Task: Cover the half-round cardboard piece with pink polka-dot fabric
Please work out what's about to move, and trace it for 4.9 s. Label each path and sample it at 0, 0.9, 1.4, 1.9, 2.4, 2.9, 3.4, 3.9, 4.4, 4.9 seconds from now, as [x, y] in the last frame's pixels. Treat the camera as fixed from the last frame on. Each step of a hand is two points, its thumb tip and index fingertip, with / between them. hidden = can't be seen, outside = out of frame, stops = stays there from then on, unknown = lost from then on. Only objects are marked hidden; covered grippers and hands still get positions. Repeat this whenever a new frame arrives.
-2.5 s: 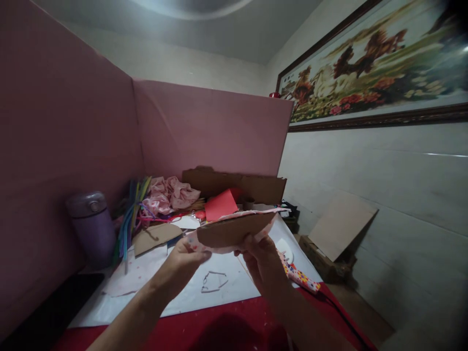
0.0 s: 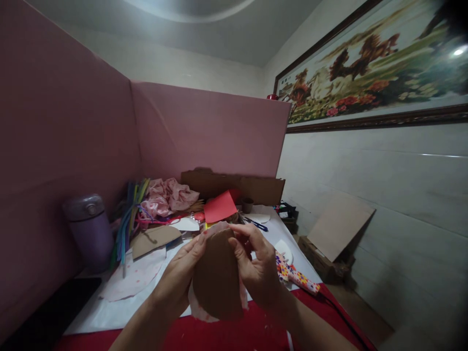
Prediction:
half-round cardboard piece with pink polka-dot fabric: [217, 273] [212, 267] [207, 252] [205, 253] [211, 258] [205, 241] [218, 253] [229, 265] [226, 266] [224, 271]
left hand: [209, 238]/[219, 232] [212, 247]/[213, 227] [203, 229]/[198, 215] [201, 230]/[198, 212] [208, 234]/[207, 216] [192, 219]/[220, 216] [216, 243]/[217, 229] [227, 255]/[229, 236] [210, 239]/[228, 233] [207, 239]/[231, 232]
right hand: [233, 240]/[229, 230] [249, 233]/[222, 241] [248, 239]/[225, 269] [228, 258]/[233, 268] [219, 253]/[222, 258] [219, 241]/[222, 245] [226, 250]/[232, 261] [239, 234]/[234, 221] [234, 236]/[232, 224] [233, 238]/[232, 227]

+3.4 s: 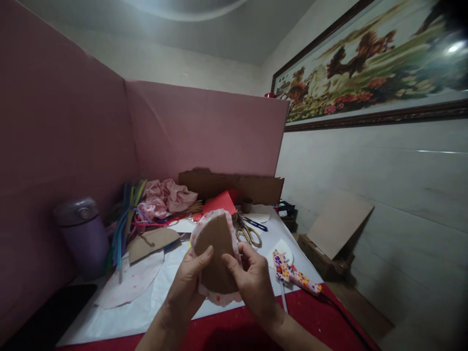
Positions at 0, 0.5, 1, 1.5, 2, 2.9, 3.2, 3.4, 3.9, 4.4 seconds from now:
half-round cardboard piece with pink polka-dot fabric: [217, 256] [229, 269] [226, 270] [224, 275] [223, 278] [220, 271] [222, 270] [222, 270] [223, 272] [227, 270]
left hand: [215, 246]/[215, 231] [226, 259]/[228, 238] [208, 242]/[228, 235] [205, 241]/[231, 234] [204, 240]/[228, 231] [212, 250]/[208, 223] [216, 253]/[210, 225] [218, 256]/[213, 226] [216, 260]/[213, 225] [195, 239]/[220, 232]
right hand: [225, 254]/[232, 264] [238, 236]/[233, 223] [233, 238]/[232, 226] [232, 241]/[231, 229] [232, 244]/[230, 232] [242, 262]/[236, 288] [239, 277]/[247, 288] [241, 279]/[248, 290] [236, 278]/[247, 289] [241, 274]/[253, 287]

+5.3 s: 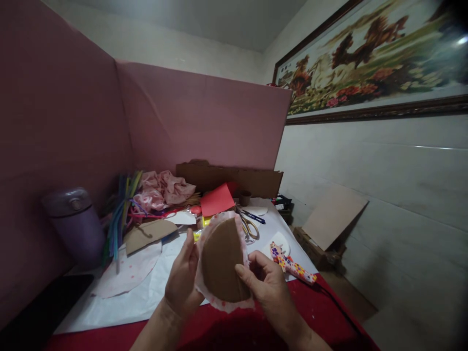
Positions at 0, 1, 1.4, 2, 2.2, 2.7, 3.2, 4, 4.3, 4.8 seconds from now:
half-round cardboard piece with pink polka-dot fabric: [223, 261] [221, 255] [217, 251] [211, 245] [211, 245] [212, 246] [218, 254] [225, 257] [226, 258] [219, 256]
left hand: [199, 230]/[223, 224] [222, 244]/[216, 220] [218, 242]/[216, 220] [207, 235]/[204, 215] [207, 235]/[205, 215] [211, 236]/[207, 215] [223, 248]/[219, 231] [226, 248]/[223, 233] [225, 247]/[222, 230] [227, 248]/[220, 225]
right hand: [238, 264]/[251, 277] [246, 270]/[238, 269] [245, 284]/[233, 261] [246, 304]/[240, 288] [248, 280]/[246, 264] [251, 286]/[238, 273] [233, 242]/[225, 235] [241, 229]/[236, 230] [241, 225]/[235, 229] [232, 248]/[225, 226]

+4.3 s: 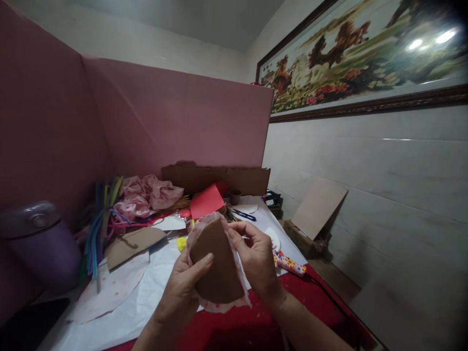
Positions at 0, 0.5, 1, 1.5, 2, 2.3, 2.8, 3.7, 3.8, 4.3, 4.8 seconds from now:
half-round cardboard piece with pink polka-dot fabric: [216, 263] [208, 262] [210, 258] [214, 257] [215, 257] [215, 256] [213, 256] stops
floral-patterned hot glue gun: [282, 261] [282, 261] [282, 261] [282, 261] [282, 261] [282, 261] [282, 261] [280, 256] [279, 255] [290, 245] [306, 235]
left hand: [214, 252]/[210, 234] [216, 252]/[208, 229] [207, 246]/[204, 225] [212, 246]/[205, 228] [211, 245]/[205, 228] [212, 245]/[206, 229] [211, 245]/[208, 229] [212, 246]/[203, 229] stops
right hand: [228, 228]/[224, 232] [221, 252]/[212, 230] [250, 252]/[244, 252] [245, 264]/[244, 276] [244, 265]/[248, 279] [246, 260]/[245, 283] [238, 266]/[246, 279] [282, 263]/[275, 252] [283, 264]/[276, 254] [287, 248]/[281, 247] [299, 240]/[295, 241]

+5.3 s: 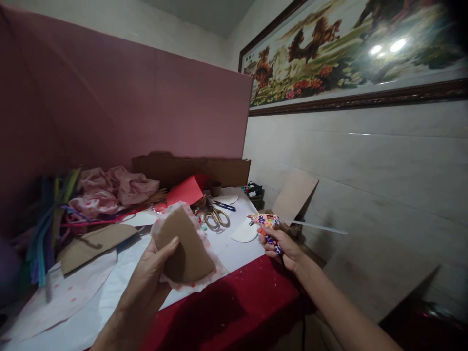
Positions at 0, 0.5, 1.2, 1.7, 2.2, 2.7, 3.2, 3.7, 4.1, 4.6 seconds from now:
half-round cardboard piece with pink polka-dot fabric: [184, 248] [186, 249] [187, 248] [184, 248] [188, 250] [197, 260] stops
floral-patterned hot glue gun: [267, 224] [267, 224] [272, 220] [251, 261] [242, 260] [231, 227] stops
left hand: [184, 239]/[175, 220] [188, 240]/[179, 222] [188, 241]/[180, 223] [181, 238]/[175, 222] [187, 240]/[181, 222] [198, 249]/[192, 223] stops
right hand: [261, 227]/[261, 231] [259, 230]/[258, 230] [266, 228]/[262, 226] [244, 277]/[253, 293] [233, 277]/[230, 285] [221, 240]/[230, 255] [223, 242]/[237, 257] [222, 242]/[237, 255] [222, 239]/[235, 252] [222, 240]/[232, 251]

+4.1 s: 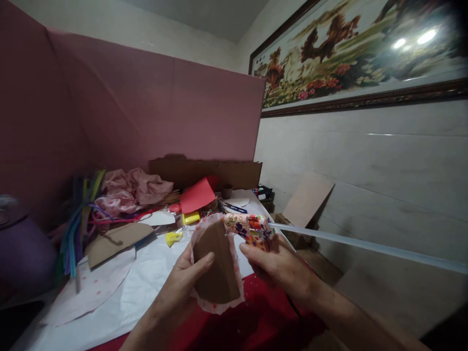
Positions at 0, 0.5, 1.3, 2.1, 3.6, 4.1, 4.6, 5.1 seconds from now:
floral-patterned hot glue gun: [252, 231] [252, 230] [250, 234] [251, 233] [251, 245] [253, 242] [252, 236] [251, 237]
right hand: [241, 242]/[254, 256] [241, 243]/[252, 255] [241, 245]/[251, 259] [241, 245]/[252, 260] [241, 258]/[232, 263] [243, 259]/[259, 279] [244, 250]/[254, 262] [244, 250]/[243, 260]

